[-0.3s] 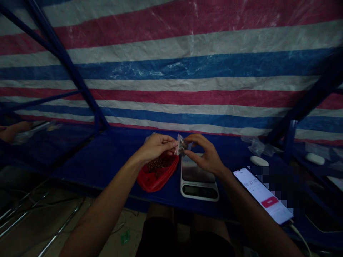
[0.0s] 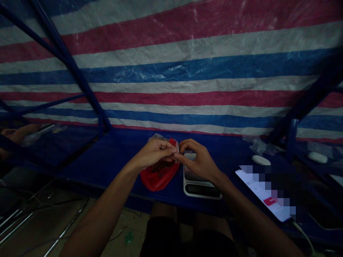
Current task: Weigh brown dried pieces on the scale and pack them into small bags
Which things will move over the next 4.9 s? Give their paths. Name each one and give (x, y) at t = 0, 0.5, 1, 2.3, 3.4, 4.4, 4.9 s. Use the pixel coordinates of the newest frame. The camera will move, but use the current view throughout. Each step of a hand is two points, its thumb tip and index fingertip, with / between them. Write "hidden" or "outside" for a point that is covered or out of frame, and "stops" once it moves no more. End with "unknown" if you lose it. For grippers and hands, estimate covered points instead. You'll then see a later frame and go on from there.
small clear zip bag: (176, 151) (171, 158) (161, 161) (159, 160) (158, 157) (189, 137) (183, 139)
left hand: (180, 152)/(177, 155) (172, 159)/(171, 162) (173, 167)/(168, 147) (154, 166)/(156, 155) (155, 161)/(155, 157) (190, 135)/(184, 132) (174, 144)/(172, 142)
right hand: (176, 155)/(181, 156) (177, 159)/(177, 164) (174, 156)/(172, 160) (197, 141)/(198, 144) (196, 142)/(197, 145) (199, 139)/(200, 142) (198, 140)/(199, 143)

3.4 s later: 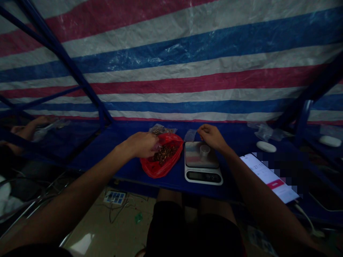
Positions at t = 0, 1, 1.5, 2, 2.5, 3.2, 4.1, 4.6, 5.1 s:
small clear zip bag: (157, 146) (189, 125) (183, 128) stops
small clear zip bag: (169, 131) (170, 130) (170, 129) (181, 131) (178, 139) (178, 148) (174, 155) (156, 154) (158, 151)
left hand: (156, 151)/(156, 147) (191, 124)/(185, 121) (175, 134)/(173, 132) (179, 119)/(182, 121) (182, 142)/(177, 134) (184, 153)/(181, 142) (180, 158)/(177, 150) (156, 158)/(154, 152) (154, 157)/(156, 148)
right hand: (197, 130)/(198, 133) (200, 127)/(201, 130) (199, 128)/(200, 131) (190, 133)/(192, 139) (180, 144)/(184, 142) (181, 150)/(182, 153) (180, 151)/(182, 155) (184, 140)/(185, 143) (188, 137)/(188, 139)

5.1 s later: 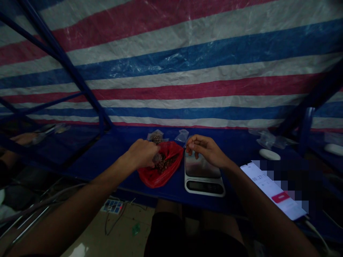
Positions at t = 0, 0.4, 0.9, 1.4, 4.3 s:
small clear zip bag: (158, 158) (155, 158) (154, 155) (152, 152) (205, 137)
right hand: (188, 145)/(188, 147) (190, 143)/(189, 144) (175, 159)/(174, 161) (172, 139)/(169, 140) (168, 162)/(164, 159)

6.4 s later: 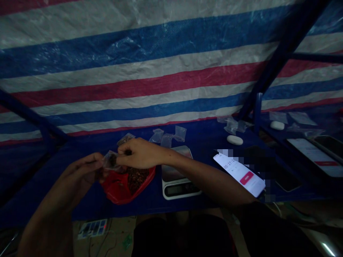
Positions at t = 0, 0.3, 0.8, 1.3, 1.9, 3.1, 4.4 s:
small clear zip bag: (111, 161) (117, 165) (119, 167) (128, 166) (124, 165) hidden (129, 136)
small clear zip bag: (122, 143) (122, 143) (122, 143) (122, 143) (122, 143) (122, 143) (113, 148)
left hand: (105, 158)/(105, 168) (121, 171)/(115, 153) (131, 166)/(128, 163) (127, 174)/(126, 161) (120, 167)/(126, 162) unknown
right hand: (115, 161)/(128, 165) (116, 165)/(130, 169) (133, 157)/(138, 164) (141, 156)/(133, 157) (121, 186)/(123, 186) (129, 179)/(127, 182) (142, 133)/(142, 132)

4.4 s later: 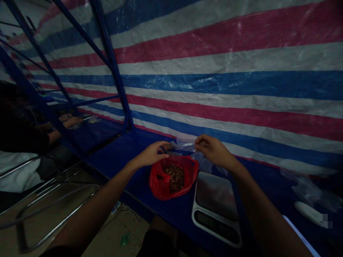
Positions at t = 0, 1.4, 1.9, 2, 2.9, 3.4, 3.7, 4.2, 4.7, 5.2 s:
small clear zip bag: (168, 148) (179, 158) (177, 169) (177, 170) (179, 171) (172, 160) (175, 164) (174, 167) stops
left hand: (169, 156)/(171, 145) (182, 166)/(182, 147) (182, 160)/(178, 170) (181, 161)/(177, 169) (176, 168)/(172, 168) (178, 161)/(176, 154) (182, 169)/(179, 163) (173, 173)/(174, 166) (169, 169)/(174, 164) (169, 172)/(173, 164)
right hand: (196, 146)/(196, 145) (184, 158)/(184, 163) (179, 170)/(179, 174) (177, 168)/(179, 172) (185, 163)/(185, 169) (182, 158)/(182, 164) (189, 153)/(190, 158) (189, 154)/(191, 159) (189, 155)/(190, 159) (188, 151)/(190, 156)

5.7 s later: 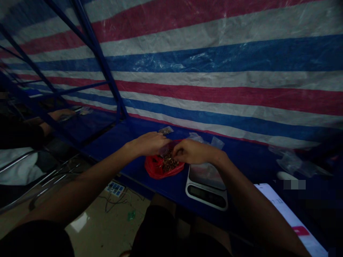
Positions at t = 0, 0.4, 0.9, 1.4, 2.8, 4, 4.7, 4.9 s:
small clear zip bag: (165, 149) (165, 149) (162, 145) (166, 142) (193, 135) hidden hidden hidden
small clear zip bag: (166, 131) (166, 131) (166, 131) (166, 131) (169, 128) (169, 147) (169, 152) (166, 146)
left hand: (160, 150)/(172, 145) (160, 148)/(171, 143) (159, 144)/(167, 139) (161, 146)/(171, 136) (173, 134)/(171, 129) (170, 138)/(169, 147) (167, 141)/(162, 151) (172, 153)/(169, 142)
right hand: (177, 157)/(173, 161) (163, 166)/(162, 169) (171, 159)/(171, 160) (165, 149)/(164, 152) (205, 135)/(199, 131) (166, 146)/(169, 148) (171, 146)/(171, 150) (172, 145)/(172, 149)

